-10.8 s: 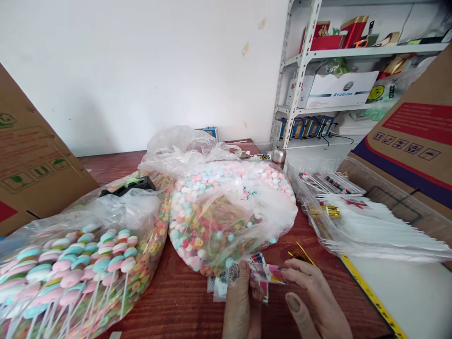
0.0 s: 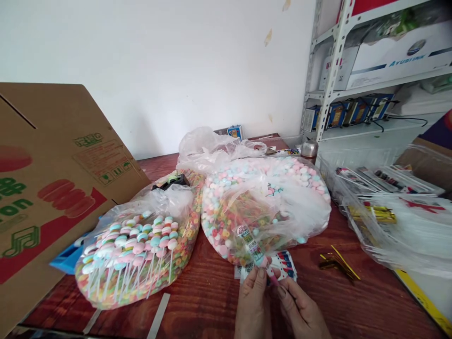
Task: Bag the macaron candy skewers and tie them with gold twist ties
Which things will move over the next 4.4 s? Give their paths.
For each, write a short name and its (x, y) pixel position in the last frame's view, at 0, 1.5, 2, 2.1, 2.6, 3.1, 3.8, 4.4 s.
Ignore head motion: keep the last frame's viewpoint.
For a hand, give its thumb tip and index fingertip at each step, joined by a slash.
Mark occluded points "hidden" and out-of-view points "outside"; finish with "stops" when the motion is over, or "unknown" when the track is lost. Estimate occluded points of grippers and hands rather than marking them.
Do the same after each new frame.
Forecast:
printed clear candy bag: (254, 250) hidden hidden hidden (298, 258) (306, 257) (302, 243) (302, 246)
macaron candy skewer: (256, 252) hidden hidden hidden (298, 258) (308, 256) (302, 243) (301, 247)
gold twist tie: hidden hidden (346, 254) (346, 254) (340, 264) (329, 269) (296, 263) (292, 266)

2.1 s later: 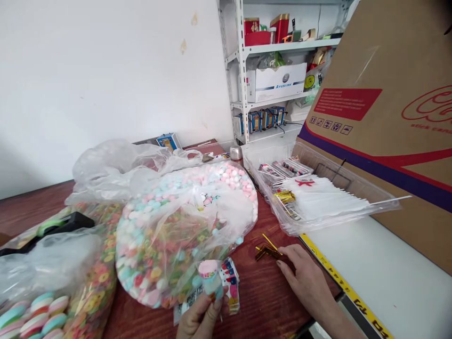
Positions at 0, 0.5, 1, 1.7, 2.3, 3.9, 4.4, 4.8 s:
printed clear candy bag: hidden (233, 274) (241, 268) (235, 255) (235, 259) hidden hidden hidden
macaron candy skewer: hidden (233, 274) (242, 266) (235, 255) (234, 261) hidden hidden hidden
gold twist tie: (273, 245) (268, 258) (255, 274) (231, 281) (228, 287) hidden hidden hidden
right hand: (282, 260)/(276, 251) (273, 259)/(271, 266) (262, 277)/(256, 279) (237, 283)/(233, 286) (231, 290)/(229, 295) unknown

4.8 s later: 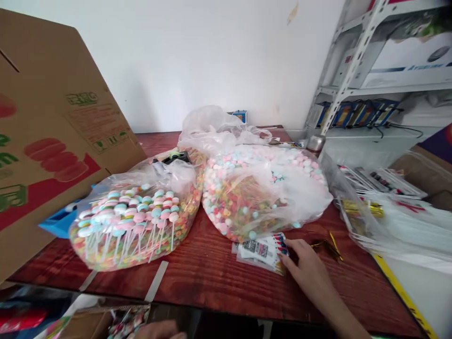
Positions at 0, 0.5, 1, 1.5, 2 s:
printed clear candy bag: (263, 250) (263, 246) (282, 240) (279, 251) (268, 252)
right hand: (287, 252)/(284, 246) (287, 248)/(276, 237) (307, 246)/(299, 240) (310, 254)/(302, 268) (296, 271)/(285, 261)

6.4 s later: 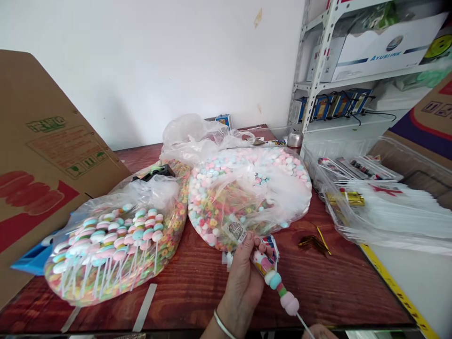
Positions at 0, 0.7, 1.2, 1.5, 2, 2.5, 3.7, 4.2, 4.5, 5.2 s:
printed clear candy bag: (246, 244) (261, 242) (263, 238) (265, 238) (266, 243) (267, 239) (284, 251) (280, 249) (282, 251) (275, 250)
macaron candy skewer: hidden hidden (284, 272) (282, 269) (272, 251) (271, 245) (284, 251) (280, 249) (282, 251) (275, 250)
left hand: (254, 233)/(255, 240) (268, 234)/(272, 236) (265, 232)/(274, 236) (267, 229)/(275, 236) (277, 240)/(282, 244) (295, 262)/(300, 255) (299, 276)/(300, 272) (274, 261)/(275, 259) (269, 258)/(272, 257) (259, 258)/(263, 258)

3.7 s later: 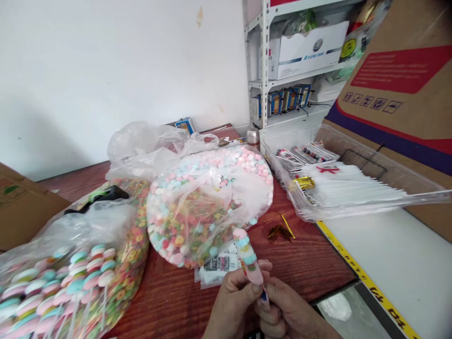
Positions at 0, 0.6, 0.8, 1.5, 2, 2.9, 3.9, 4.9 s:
printed clear candy bag: (248, 257) (249, 253) (251, 254) (246, 254) (258, 250) (265, 238) (257, 231) (268, 304)
macaron candy skewer: (248, 257) (249, 253) (251, 254) (246, 254) (258, 250) (265, 239) (257, 231) (268, 299)
gold twist tie: hidden hidden hidden (288, 220) (290, 226) (254, 257) (249, 254) hidden
left hand: (261, 281)/(264, 274) (244, 268)/(246, 265) (239, 266)/(242, 263) (230, 268)/(235, 267) (238, 261)/(245, 254) (248, 256)/(254, 254) (252, 252)/(260, 246) (264, 299)/(275, 288)
right hand: (256, 277)/(260, 306) (293, 232)/(291, 237) (295, 233)/(294, 238) (294, 232)/(287, 234) (292, 241)/(293, 251) (257, 261)/(255, 268) (257, 260)/(251, 257) (268, 281)/(270, 286)

